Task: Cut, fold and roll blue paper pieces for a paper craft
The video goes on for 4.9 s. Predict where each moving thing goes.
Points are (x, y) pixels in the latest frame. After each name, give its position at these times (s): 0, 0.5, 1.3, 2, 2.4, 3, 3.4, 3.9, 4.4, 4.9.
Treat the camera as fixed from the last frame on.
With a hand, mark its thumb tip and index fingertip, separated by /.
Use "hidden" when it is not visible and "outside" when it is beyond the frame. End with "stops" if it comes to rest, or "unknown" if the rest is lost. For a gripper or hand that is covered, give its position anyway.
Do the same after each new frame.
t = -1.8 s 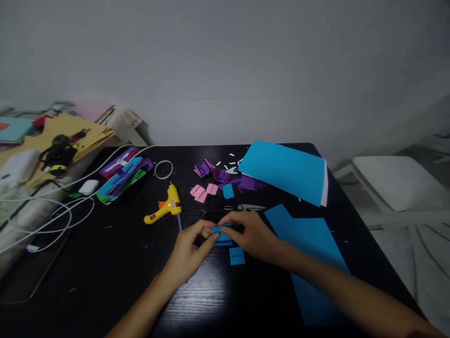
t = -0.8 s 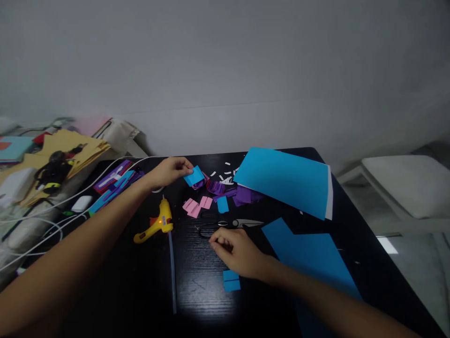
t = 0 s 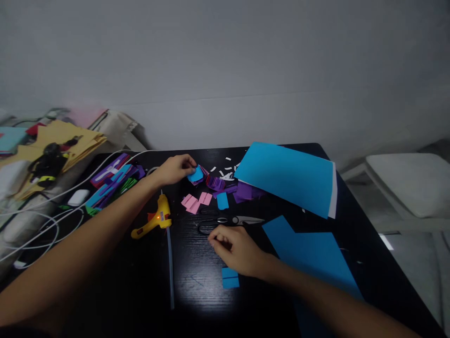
folded blue paper square: (195, 175) (196, 176) (192, 164) (197, 173) (199, 177) (200, 176) (194, 177) stops
left hand: (194, 171)/(195, 167) (192, 173)/(193, 169) (192, 162)/(187, 159) (195, 173)/(192, 170) (196, 175)/(195, 171) (196, 175)/(197, 173) (197, 182)/(197, 175) (200, 184)/(197, 182) (198, 184)/(196, 181) (217, 214)/(218, 209)
right hand: (213, 242)/(211, 246) (214, 242)/(210, 246) (205, 174)/(205, 165) (209, 174)/(203, 167) (208, 175)/(199, 167) (206, 174)/(203, 169) (200, 174)/(195, 168) (203, 176)/(198, 170) (220, 180)/(215, 176) (227, 207)/(218, 196)

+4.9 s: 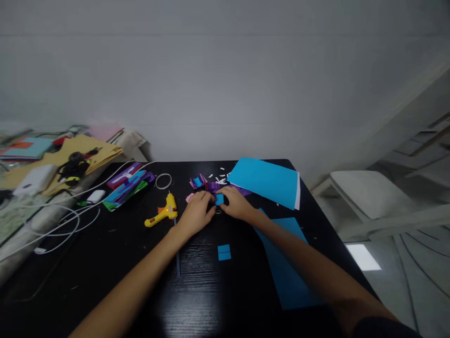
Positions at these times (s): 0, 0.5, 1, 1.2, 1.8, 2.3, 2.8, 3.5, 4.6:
folded blue paper square: (219, 199) (217, 203) (219, 209) (217, 209) (214, 209) (203, 194) (198, 178) stops
left hand: (214, 207)/(215, 204) (221, 211)/(224, 196) (216, 212)/(216, 213) (214, 208)/(212, 210) (218, 216)/(214, 213) (206, 199)/(203, 194) (198, 183)/(195, 179) stops
right hand: (222, 204)/(214, 195) (224, 205)/(217, 194) (225, 210)/(218, 207) (224, 209)/(220, 208) (225, 209)/(216, 211) (227, 203)/(218, 195) (227, 208)/(219, 204) (226, 207)/(220, 208) (202, 179)/(199, 176)

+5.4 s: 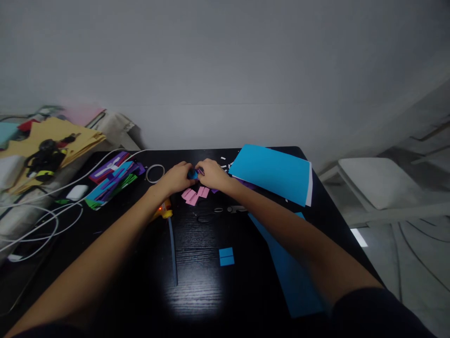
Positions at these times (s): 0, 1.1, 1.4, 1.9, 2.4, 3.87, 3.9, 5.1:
folded blue paper square: (226, 256) (225, 252) (227, 250) (227, 244) (227, 245) (229, 249) (229, 249) (229, 244)
left hand: (194, 180)/(193, 173) (220, 240)/(222, 240) (224, 242)/(222, 241) (227, 242)/(224, 243) (226, 244)/(223, 246) (225, 246)/(222, 250) stops
right hand: (201, 174)/(195, 170) (229, 251)/(228, 245) (228, 245)/(228, 244) (229, 241)/(229, 230) (230, 242)/(228, 236) (231, 240)/(232, 239) (231, 239)/(233, 237) (231, 240)/(230, 230)

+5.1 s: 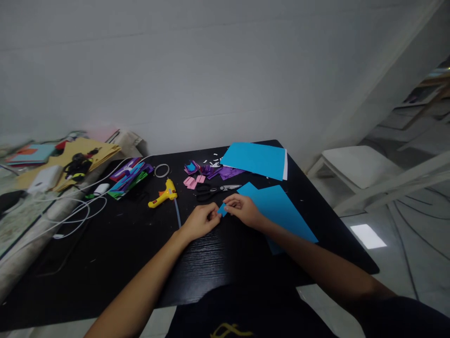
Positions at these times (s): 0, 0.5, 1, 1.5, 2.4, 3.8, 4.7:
folded blue paper square: (222, 210) (224, 208) (223, 206) (221, 209) (220, 207) (221, 209) (194, 184)
left hand: (220, 215)/(216, 220) (222, 213)/(218, 218) (222, 212)/(219, 215) (220, 211)/(219, 211) (220, 210)/(219, 211) (222, 214)/(225, 202) (198, 185)/(194, 183)

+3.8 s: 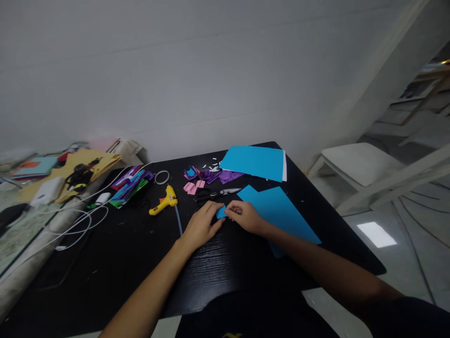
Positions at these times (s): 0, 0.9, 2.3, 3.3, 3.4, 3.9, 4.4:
folded blue paper square: (221, 213) (193, 189) (189, 188) (187, 188) (189, 190) (219, 213) (223, 210)
folded pink paper square: (188, 187) hidden hidden (192, 192) (193, 193) (221, 217) (221, 213)
left hand: (222, 219)/(225, 206) (197, 191)/(193, 188) (195, 189)/(190, 188) (193, 192)/(189, 189) (199, 194)/(193, 192) (221, 217)/(222, 211) (222, 214)/(224, 211)

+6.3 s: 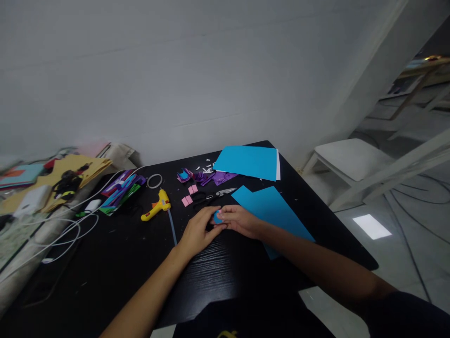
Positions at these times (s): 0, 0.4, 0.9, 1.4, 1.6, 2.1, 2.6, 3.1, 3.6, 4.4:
left hand: (223, 226)/(223, 209) (225, 226)/(225, 212) (221, 224)/(223, 218) (218, 225)/(220, 218) (219, 225)/(221, 217) (222, 225)/(220, 216) (220, 225)/(220, 216) stops
right hand: (216, 216)/(219, 217) (213, 221)/(215, 223) (213, 223)/(216, 225) (214, 222)/(223, 222) (215, 222)/(223, 221) (216, 219)/(224, 219) (216, 219)/(222, 218) stops

